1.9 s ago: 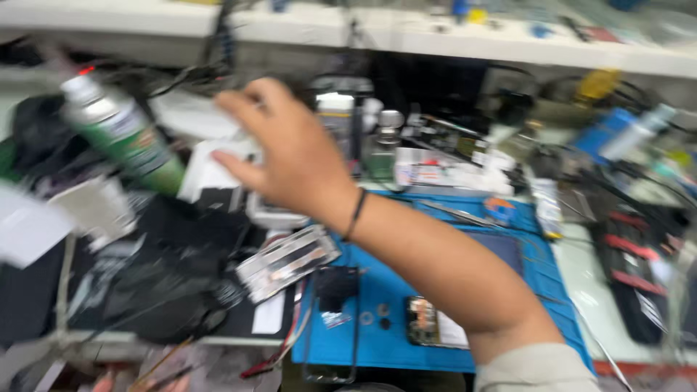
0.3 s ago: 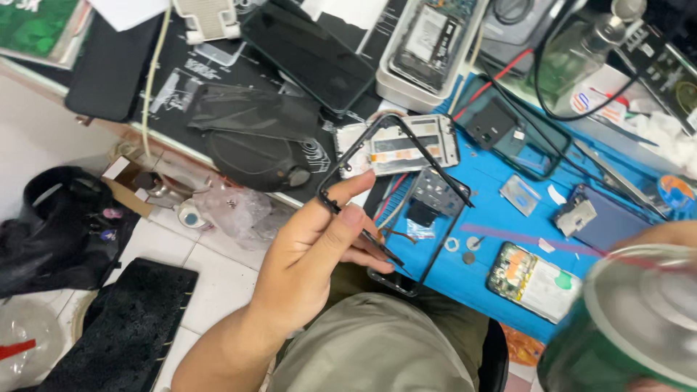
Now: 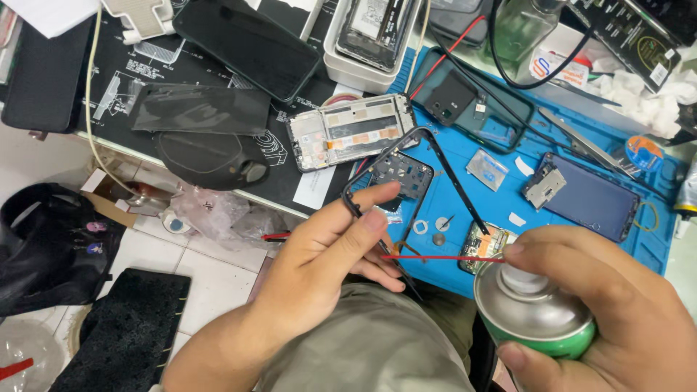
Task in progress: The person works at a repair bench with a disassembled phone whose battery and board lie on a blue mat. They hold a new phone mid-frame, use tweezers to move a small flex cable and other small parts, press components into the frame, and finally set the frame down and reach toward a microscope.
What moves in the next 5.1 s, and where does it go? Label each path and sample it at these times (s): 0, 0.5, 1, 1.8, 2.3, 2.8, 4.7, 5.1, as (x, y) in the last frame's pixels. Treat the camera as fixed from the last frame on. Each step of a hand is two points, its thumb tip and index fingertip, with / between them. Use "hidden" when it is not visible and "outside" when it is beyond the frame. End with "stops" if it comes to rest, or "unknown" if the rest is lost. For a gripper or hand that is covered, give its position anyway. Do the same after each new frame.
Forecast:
green spray can with red straw: (534, 310) (541, 301) (533, 303) (530, 303) (529, 302) (531, 301) outside outside
black phone mid-frame with orange flex cable: (412, 207) (407, 203) (405, 203) (405, 203) (405, 205) (391, 203) (287, 174) (389, 211)
left hand: (371, 222)/(396, 193) (366, 220)/(390, 191) (361, 220)/(386, 191) (359, 222)/(386, 194) (361, 222)/(387, 194) (340, 220)/(365, 190) (248, 212)/(269, 170) (353, 251)/(374, 208)
right hand: (501, 339)/(530, 253) (505, 329)/(540, 240) (494, 331)/(519, 238) (494, 334)/(516, 243) (493, 334)/(515, 244) (501, 329)/(533, 237) (298, 73)/(270, 19) (412, 291)/(395, 259)

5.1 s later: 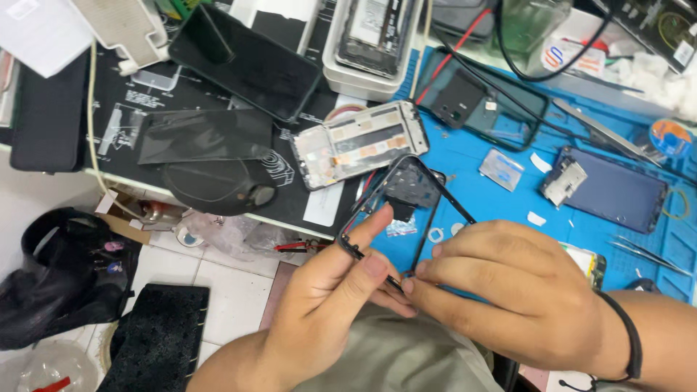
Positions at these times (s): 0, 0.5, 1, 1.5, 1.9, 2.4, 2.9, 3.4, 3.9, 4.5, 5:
black phone mid-frame with orange flex cable: (405, 225) (461, 253) (462, 267) (438, 284) (432, 277) (346, 223) (363, 216) (456, 213) (507, 225) (517, 229) (512, 235)
large flat steel tweezers: (601, 131) (601, 131) (601, 131) (601, 131) (601, 131) (601, 131) (566, 137) (601, 214) (668, 360) (672, 360) (663, 375)
left hand: (371, 267)/(388, 219) (425, 292)/(439, 243) (428, 298)/(447, 270) (395, 307)/(415, 283) (380, 289)/(396, 262) (325, 225)/(335, 204) (327, 233)/(346, 210) (415, 243)/(433, 212) (456, 259)/(480, 227) (468, 263)/(496, 238) (463, 268)/(489, 244)
right hand: (437, 311)/(417, 280) (480, 334)/(463, 304) (464, 340)/(454, 314) (440, 341)/(434, 317) (466, 347)/(472, 327) outside (590, 162)/(579, 149) (693, 213)/(695, 211) (603, 350)/(614, 338) (589, 345)/(606, 344) (579, 351)/(607, 353)

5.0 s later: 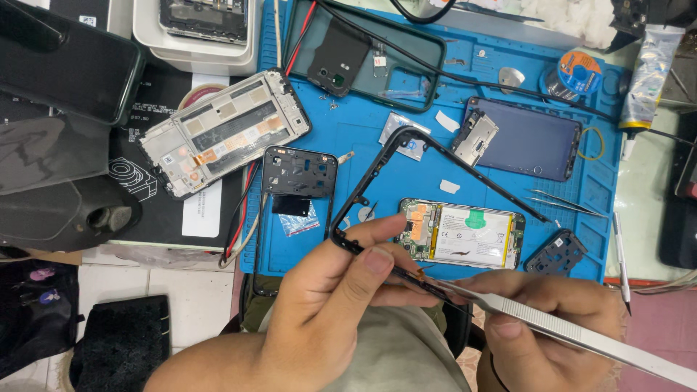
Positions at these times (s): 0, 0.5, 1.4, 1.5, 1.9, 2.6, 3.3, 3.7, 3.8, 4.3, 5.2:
black phone mid-frame with orange flex cable: (423, 211) (427, 222) (414, 289) (410, 294) (379, 306) (335, 297) (347, 298) (351, 288) (350, 286) (332, 236) (357, 289)
large flat steel tweezers: (572, 334) (570, 328) (594, 361) (588, 367) (559, 364) (499, 369) (492, 381) (528, 367) (531, 364) (626, 323) (603, 338)
left hand: (372, 258)/(403, 223) (371, 264)/(404, 241) (334, 293)/(371, 291) (328, 297)/(368, 297) (299, 298)/(339, 304) (264, 278)/(299, 296) (272, 288)/(306, 301) (267, 276)/(311, 297) (267, 275)/(310, 296) (257, 256)/(297, 257) (315, 263)/(339, 242)
right hand: (503, 315)/(530, 310) (501, 315)/(524, 308) (557, 336)/(528, 333) (542, 330)/(514, 322) (503, 355)/(472, 338) (354, 339)/(380, 303) (358, 337)/(385, 305) (380, 322)/(384, 306) (387, 322)/(386, 308) (545, 303)/(501, 290) (579, 313)/(539, 291)

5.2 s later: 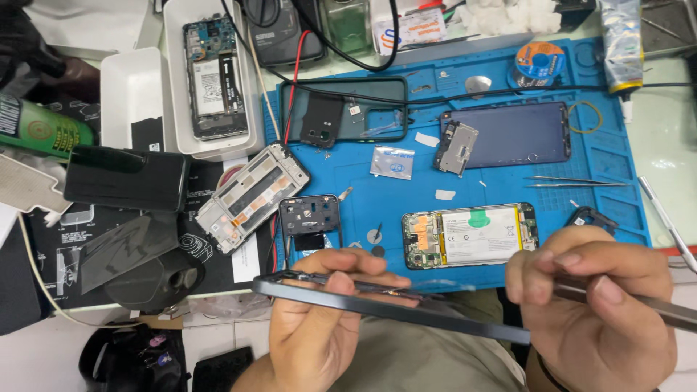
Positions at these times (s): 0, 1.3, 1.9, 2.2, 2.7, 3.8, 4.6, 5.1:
black phone mid-frame with orange flex cable: (376, 299) (361, 328) (357, 326) (356, 326) (356, 327) (391, 294) (432, 259) (465, 230)
large flat steel tweezers: (632, 305) (559, 301) (562, 311) (563, 313) (565, 315) (588, 281) (610, 342) (612, 312)
left hand: (335, 283)/(351, 260) (350, 303)/(369, 289) (344, 302)/(365, 288) (344, 300)/(364, 288) (343, 302)/(366, 289) (344, 289)/(370, 281) (381, 273)/(363, 242) (418, 251)/(417, 205)
right hand: (619, 286)/(570, 271) (414, 320)/(417, 294) (410, 321)/(414, 290) (411, 322)/(417, 296) (413, 322)/(420, 297) (479, 280)/(462, 273) (526, 329)/(538, 296) (540, 305)/(529, 287)

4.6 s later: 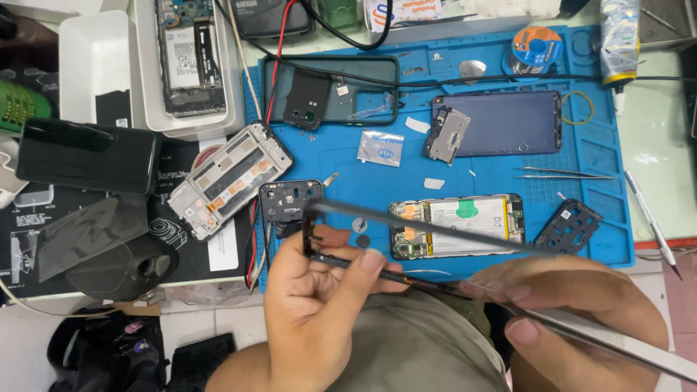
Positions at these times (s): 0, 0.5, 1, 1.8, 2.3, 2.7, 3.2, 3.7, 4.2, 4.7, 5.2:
black phone mid-frame with orange flex cable: (419, 250) (454, 222) (464, 220) (473, 226) (475, 226) (477, 229) (476, 236) (475, 240) (476, 229) (445, 181) (463, 216)
large flat steel tweezers: (594, 336) (596, 306) (601, 306) (598, 320) (604, 318) (607, 319) (603, 328) (599, 330) (598, 330) (616, 330) (614, 225)
left hand: (366, 264)/(349, 232) (406, 243)/(406, 194) (417, 241)/(425, 187) (429, 241)/(428, 187) (432, 244)/(431, 189) (435, 246)/(432, 192) (432, 247)/(434, 195) (434, 252)/(438, 199) (433, 252)/(432, 189) (407, 184)/(407, 128) (455, 192)/(476, 115)
right hand: (511, 322)/(524, 290) (525, 298)/(515, 280) (515, 292)/(516, 279) (517, 296)/(517, 278) (520, 295)/(517, 280) (517, 291)/(519, 280) (521, 298)/(523, 286) (513, 302)/(519, 292) (517, 303)/(522, 290) (657, 328)/(572, 300) (527, 193)/(525, 158)

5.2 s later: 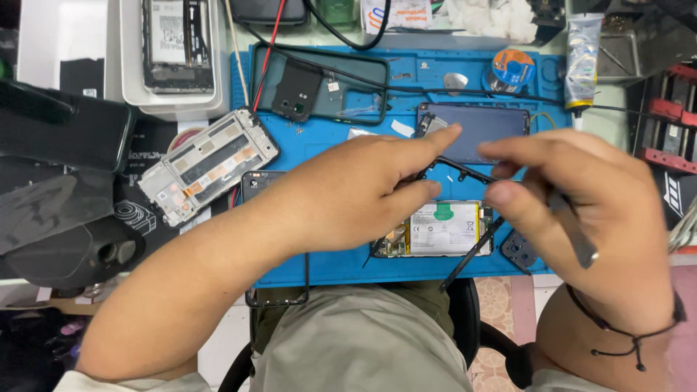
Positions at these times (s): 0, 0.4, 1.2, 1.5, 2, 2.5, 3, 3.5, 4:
black phone mid-frame with orange flex cable: (441, 216) (435, 237) (338, 258) (333, 265) (354, 284) (348, 288) (346, 287) (342, 283) (341, 284)
large flat steel tweezers: (572, 229) (550, 278) (470, 334) (533, 316) (481, 320) (459, 324) (452, 321) (431, 315) (427, 315)
left hand: (436, 192)/(458, 123) (404, 241)/(405, 180) (374, 235)/(387, 223) (382, 257)/(391, 237) (397, 272)/(408, 245) (394, 280)/(403, 257) (389, 283)/(397, 265) (384, 277)/(390, 259) (383, 282)/(390, 258)
right hand: (500, 197)/(499, 166) (508, 215)/(512, 219) (421, 291)/(420, 280) (607, 322)/(508, 288) (450, 312)/(465, 285) (435, 311)/(458, 292) (429, 304)/(453, 290) (409, 307)/(435, 283) (417, 327)/(432, 289)

